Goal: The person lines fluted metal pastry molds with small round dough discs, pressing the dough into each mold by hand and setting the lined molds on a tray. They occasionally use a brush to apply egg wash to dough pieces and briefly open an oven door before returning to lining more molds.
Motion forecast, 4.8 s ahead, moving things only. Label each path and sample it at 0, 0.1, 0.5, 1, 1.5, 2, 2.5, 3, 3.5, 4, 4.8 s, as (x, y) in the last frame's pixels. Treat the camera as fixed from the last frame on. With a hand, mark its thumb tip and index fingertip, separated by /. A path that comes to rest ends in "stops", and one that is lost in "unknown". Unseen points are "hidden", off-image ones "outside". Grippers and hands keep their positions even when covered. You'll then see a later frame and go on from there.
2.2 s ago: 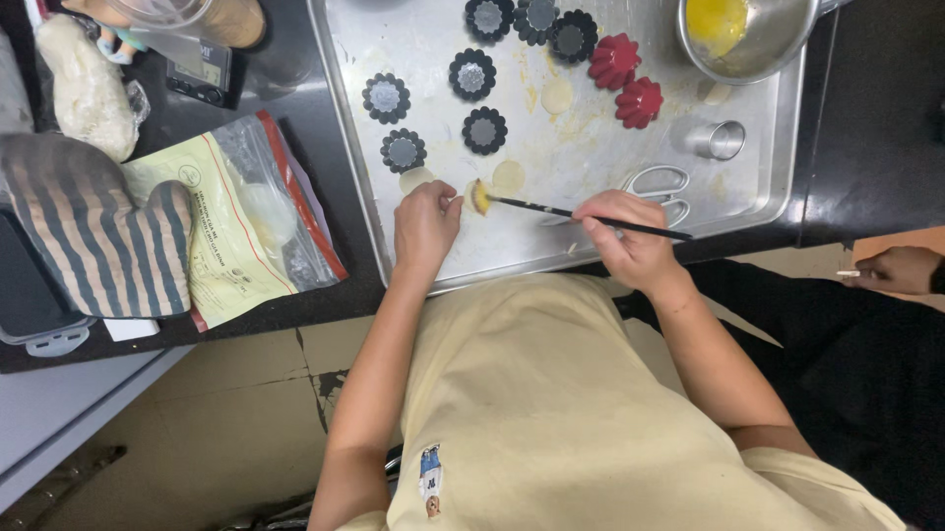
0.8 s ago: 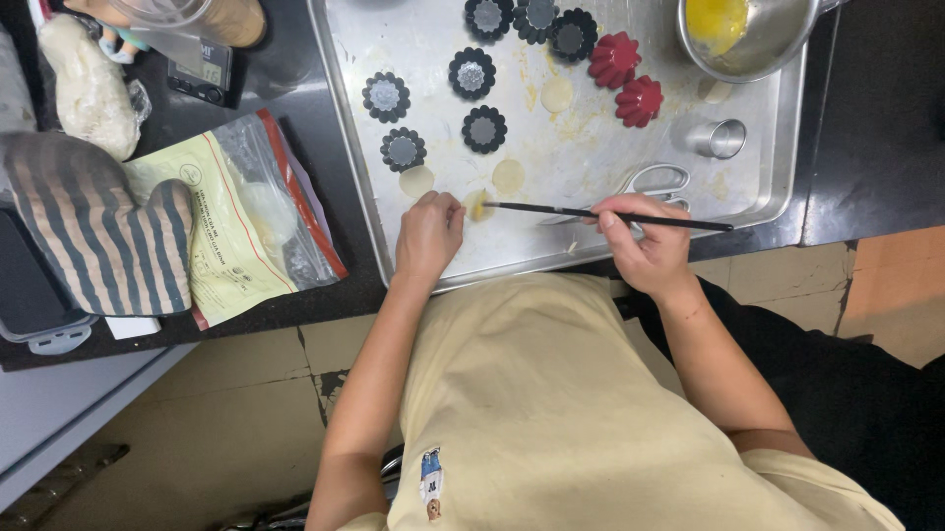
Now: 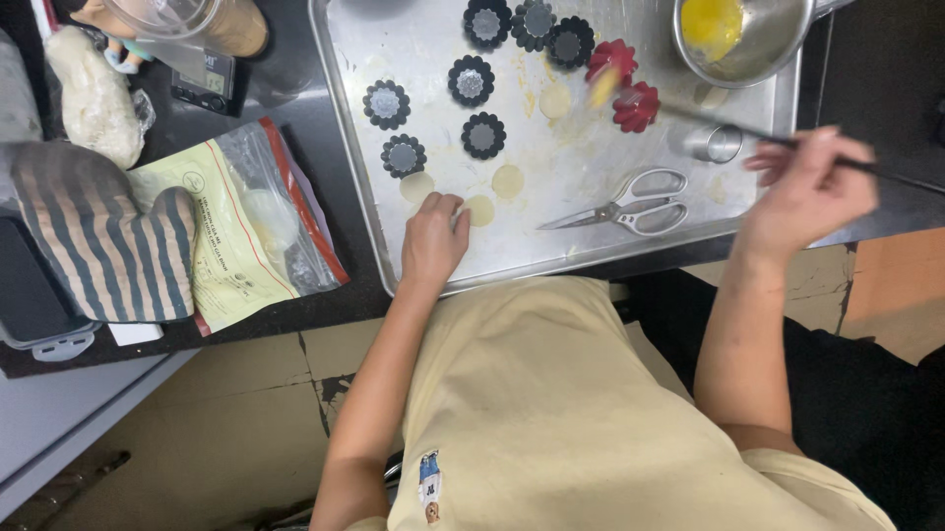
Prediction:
black-handled pastry brush: (768, 139) (828, 91) (771, 87) stops
round dough disc: (477, 211) (477, 211) (477, 211) (483, 213) (502, 179) (492, 183) (497, 198) (502, 215) (502, 216) (502, 219) (498, 225)
dark fluted metal mold: (483, 136) (483, 136) (483, 136) (508, 121) (506, 174) (495, 180) (498, 191) (508, 207) (508, 208) (511, 209) (504, 213)
left hand: (466, 214)/(459, 206) (471, 214)/(462, 202) (477, 212)/(470, 198) (483, 221)/(479, 210) (504, 188)/(493, 179) (506, 197)/(475, 161) (476, 200)/(486, 191) (479, 206)/(492, 205) (480, 209)/(495, 208) (480, 209)/(497, 209) (502, 227)/(496, 213)
right hand: (811, 130)/(780, 145) (898, 100)/(856, 106) (638, 136)/(647, 139) (511, 125)/(509, 118) (534, 171)/(519, 168) (530, 173)/(510, 171) (506, 212)/(497, 175) (507, 222)/(506, 170) (523, 210)/(507, 172) (518, 225)/(512, 176) (528, 209)/(511, 180)

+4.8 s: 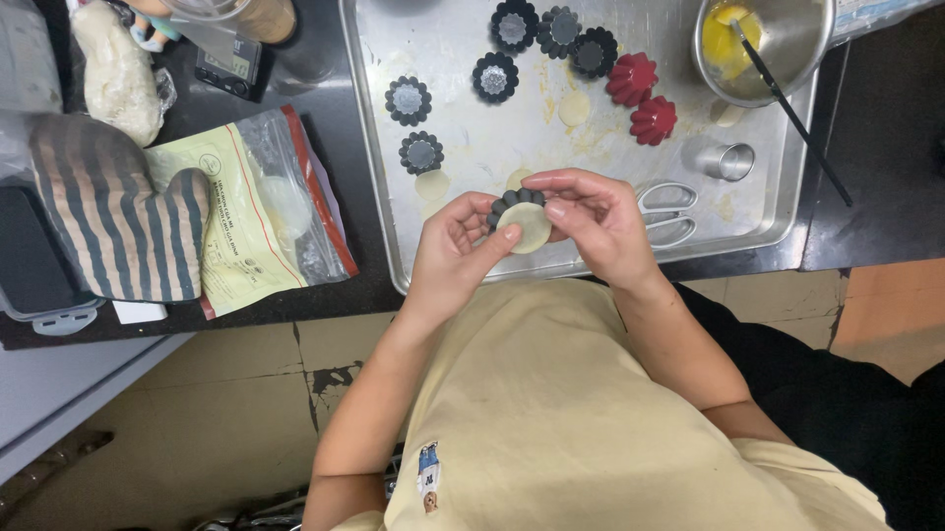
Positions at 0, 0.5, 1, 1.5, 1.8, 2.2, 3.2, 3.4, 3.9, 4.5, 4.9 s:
round dough disc: (524, 227) (518, 220) (516, 227) (508, 222) (500, 217) (436, 213) (500, 205) (501, 211) hidden hidden hidden
dark fluted metal mold: (518, 215) (515, 210) (510, 214) (503, 212) (497, 208) (433, 208) (497, 194) (498, 199) (505, 213) (547, 287) (528, 255)
dark fluted metal mold: (495, 77) (495, 77) (495, 77) (495, 77) (495, 77) (495, 84) (589, 173) (573, 184) (508, 214) (545, 293) (527, 258)
left hand: (516, 229)/(511, 215) (509, 224)/(504, 209) (504, 220)/(504, 215) (501, 224)/(497, 209) (492, 221)/(487, 206) (440, 219)/(429, 205) (498, 216)/(489, 188) (501, 219)/(493, 192) (505, 234)/(507, 203) (549, 320)/(534, 294) (527, 268)/(518, 245)
right hand: (543, 213)/(527, 184) (533, 229)/(519, 179) (528, 212)/(518, 186) (518, 213)/(509, 184) (520, 205)/(506, 179) (514, 107)/(481, 72) (633, 187)/(598, 132) (575, 227)/(585, 133) (514, 241)/(517, 189) (560, 312)/(561, 286) (537, 272)/(533, 241)

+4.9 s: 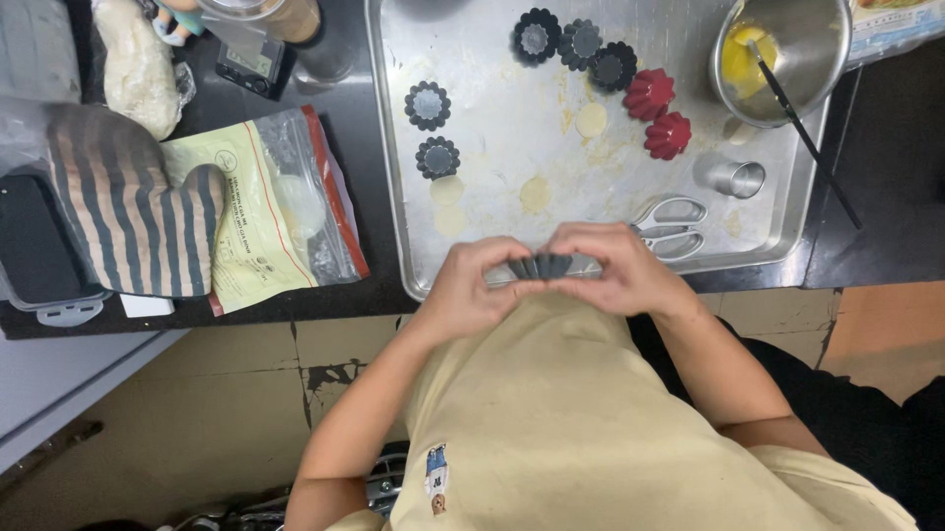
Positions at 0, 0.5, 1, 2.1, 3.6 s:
dark fluted metal mold: (540, 264) (485, 109) stops
dark fluted metal mold: (540, 267) (485, 109) stops
dark fluted metal mold: (536, 35) (536, 40) (522, 219) (547, 171) (555, 125)
dark fluted metal mold: hidden hidden (513, 217) (477, 221) (525, 213)
round dough disc: (536, 193) (536, 193) (536, 193) (536, 193) (530, 232)
left hand: (539, 277)/(531, 254) (500, 91)/(487, 54) (524, 237)/(521, 191) (494, 224)/(485, 215) (503, 217)/(523, 212)
right hand: (549, 282)/(546, 251) (528, 67)/(532, 53) (536, 243)/(536, 240) (538, 195)/(557, 160) (537, 222)/(551, 219)

